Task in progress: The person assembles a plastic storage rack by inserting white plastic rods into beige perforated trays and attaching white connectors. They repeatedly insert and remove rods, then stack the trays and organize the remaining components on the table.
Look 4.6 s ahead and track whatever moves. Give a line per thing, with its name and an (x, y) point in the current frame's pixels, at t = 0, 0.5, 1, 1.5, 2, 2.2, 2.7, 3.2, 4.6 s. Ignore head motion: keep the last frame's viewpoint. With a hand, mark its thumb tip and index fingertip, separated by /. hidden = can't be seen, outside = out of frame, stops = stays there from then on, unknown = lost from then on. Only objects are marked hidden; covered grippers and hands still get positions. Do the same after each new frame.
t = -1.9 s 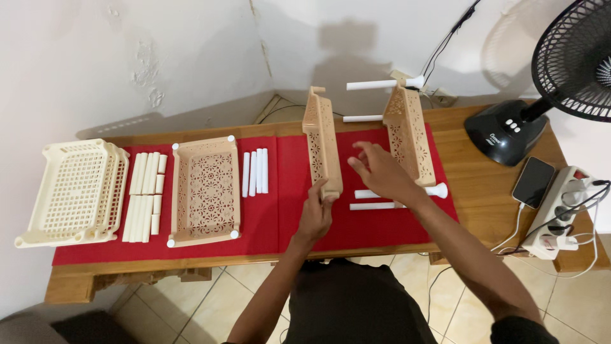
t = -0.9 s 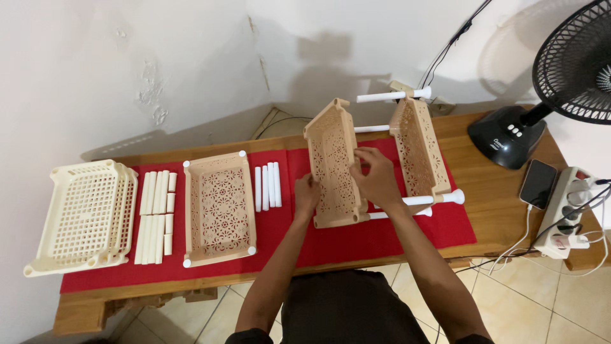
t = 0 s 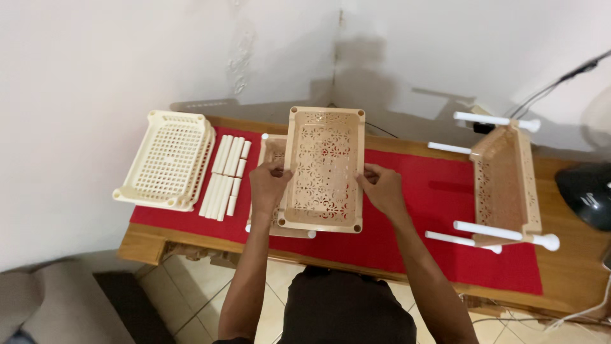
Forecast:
beige perforated tray: (324, 169) (292, 181) (297, 181) (297, 180) (297, 177) (293, 176) (294, 175) (289, 177) (289, 177)
beige perforated tray with white feet: (505, 186) (505, 186) (505, 186) (505, 186) (505, 186) (505, 186) (505, 186) (505, 186) (509, 170)
white plastic rod: (488, 230) (488, 230) (488, 230) (488, 230) (488, 230) (488, 230) (488, 230) (488, 230) (501, 222)
left hand: (291, 171)/(285, 163) (264, 183)/(261, 174) (270, 180)/(267, 171) (272, 184)/(266, 183) (272, 180)/(263, 173) (270, 174)/(263, 170) (271, 175)/(266, 173) (279, 163)/(278, 155) (513, 240)/(495, 223)
right hand: (356, 175)/(362, 166) (326, 186)/(331, 180) (328, 186)/(336, 181) (329, 182)/(332, 174) (327, 180)/(331, 173) (324, 181)/(330, 174) (326, 178)/(330, 172) (344, 175)/(346, 168) (506, 204)/(522, 179)

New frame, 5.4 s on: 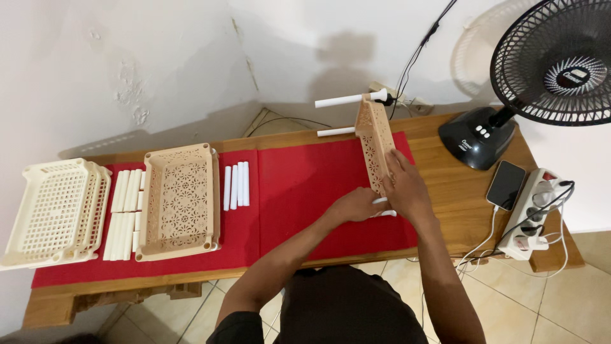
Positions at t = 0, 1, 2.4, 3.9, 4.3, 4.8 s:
beige perforated tray with white feet: (377, 148) (375, 162) (375, 162) (381, 162) (381, 163) (387, 165)
white plastic rod: (368, 203) (274, 218) (232, 226) (227, 234) stops
white plastic rod: (339, 100) (339, 100) (339, 100) (338, 104) (337, 106) (333, 118)
left hand: (393, 206)/(378, 210) (282, 199)/(282, 198) (249, 225)/(239, 215) (357, 110)/(359, 99) (359, 112)/(360, 104) (344, 118)/(336, 124)
right hand: (387, 175)/(390, 152) (304, 214)/(306, 185) (252, 226)/(253, 220) (365, 108)/(369, 93) (366, 113)/(366, 99) (376, 112)/(375, 97)

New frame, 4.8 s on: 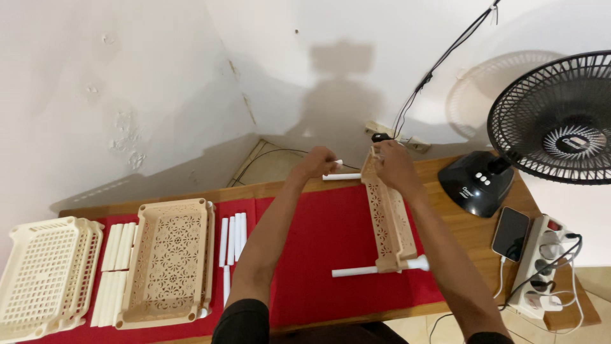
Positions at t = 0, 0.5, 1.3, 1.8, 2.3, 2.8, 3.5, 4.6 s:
beige perforated tray with white feet: (389, 212) (371, 217) (364, 225) (364, 225) (364, 225) (364, 225) (357, 214) (365, 197)
white plastic rod: (332, 163) (306, 193) (231, 267) (233, 291) (228, 280) (226, 295) stops
white plastic rod: (342, 177) (342, 177) (342, 177) (342, 177) (342, 177) (342, 177) (342, 177) (304, 139)
white plastic foot connector: (353, 166) (353, 166) (353, 166) (353, 166) (353, 166) (353, 166) (353, 166) (383, 172)
left hand: (343, 160)/(335, 165) (325, 175)/(317, 173) (246, 251)/(243, 240) (242, 303)/(249, 301) (242, 302)/(244, 299) (259, 254)/(261, 242) (347, 213)/(347, 204) (382, 211)/(374, 176)
right hand: (376, 157)/(375, 142) (346, 179)/(355, 163) (253, 262)/(252, 257) (252, 271)/(247, 263) (241, 275)/(235, 259) (280, 238)/(278, 223) (387, 213)/(387, 200) (383, 204)/(374, 191)

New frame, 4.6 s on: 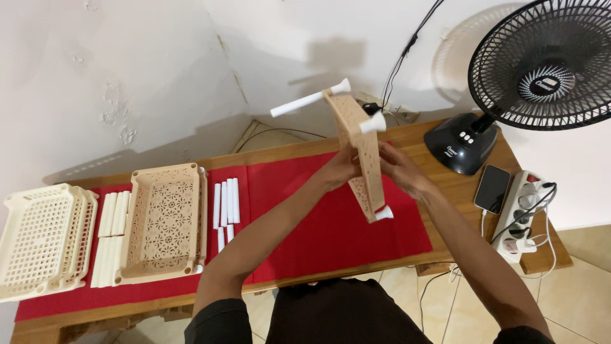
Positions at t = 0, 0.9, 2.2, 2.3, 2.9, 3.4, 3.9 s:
beige perforated tray with white feet: (358, 153) (365, 174) (354, 165) (353, 163) (356, 162) (359, 161) (361, 164)
white plastic rod: (297, 103) (330, 185) (344, 224) (346, 223) (340, 226) (333, 230) (341, 226)
white plastic foot connector: (341, 87) (391, 183) hidden hidden hidden hidden hidden
white plastic foot connector: (373, 123) (377, 240) (372, 234) stops
left hand: (375, 165)/(366, 136) (377, 180)/(381, 155) (365, 232)/(351, 225) (370, 233)/(358, 225) (372, 221)/(368, 224) (368, 227)/(349, 231) (366, 227)/(351, 224)
right hand: (376, 159)/(366, 149) (388, 155)/(376, 146) (360, 195)/(352, 183) (357, 205)/(350, 199) (359, 208)/(360, 207) (358, 209)/(359, 209) (361, 209)/(362, 203)

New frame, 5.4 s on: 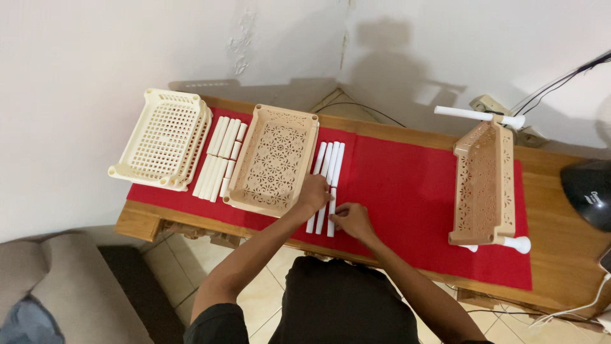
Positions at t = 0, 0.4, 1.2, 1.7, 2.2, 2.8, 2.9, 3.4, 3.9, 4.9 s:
beige perforated tray with white feet: (483, 183) (483, 183) (477, 192) (473, 194) (484, 191) (486, 195) (486, 193) (488, 197) (484, 182) (484, 182)
white plastic rod: (463, 113) (463, 113) (466, 119) (450, 114) (453, 113) (432, 124) (442, 127) (499, 128) (404, 169) (329, 214)
white plastic foot connector: (517, 245) (517, 245) (517, 245) (517, 245) (517, 245) (532, 251) (526, 249) (514, 247) (522, 243) (522, 243)
left hand: (332, 197)/(327, 190) (339, 193)/(331, 192) (455, 135)/(454, 127) (461, 127)/(466, 113) (470, 125)/(474, 118) (447, 118)/(439, 124) (454, 120)/(446, 122) (474, 136)/(484, 131) (378, 169)/(400, 162) (331, 210)/(329, 201)
right hand: (331, 217)/(336, 212) (337, 209)/(342, 205) (499, 137)/(504, 124) (475, 138)/(482, 116) (483, 132)/(487, 111) (502, 134)/(504, 120) (494, 128)/(498, 115) (491, 116)/(484, 120) (399, 158)/(394, 157) (333, 207)/(341, 203)

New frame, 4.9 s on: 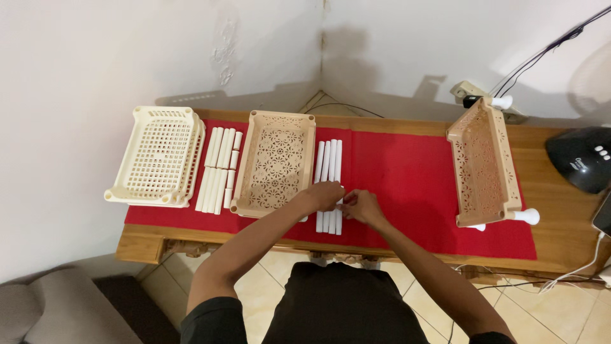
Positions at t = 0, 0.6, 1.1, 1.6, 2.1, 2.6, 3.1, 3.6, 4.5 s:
beige perforated tray with white feet: (483, 164) (483, 164) (483, 164) (481, 164) (437, 167) (414, 175) (416, 175) stops
white plastic rod: (339, 212) (342, 214) (363, 205) stops
white plastic foot connector: (527, 217) (527, 217) (517, 215) (508, 213) (426, 214) (384, 220) (386, 220) (389, 218) (395, 216)
white plastic foot connector: (478, 226) (478, 226) (478, 226) (477, 223) (464, 223) (447, 223) stops
left hand: (337, 209)/(334, 201) (351, 202)/(347, 197) (437, 166)/(438, 146) (494, 167)/(488, 135) (431, 168)/(420, 139) (399, 187)/(386, 154) (400, 186)/(390, 155) (416, 227)/(417, 209) (391, 219)/(408, 206)
right hand: (338, 206)/(346, 201) (354, 200)/(359, 192) (471, 153)/(469, 146) (495, 162)/(490, 158) (458, 164)/(457, 161) (436, 170)/(441, 166) (437, 173)/(443, 165) (453, 223)/(454, 201) (458, 223)/(443, 210)

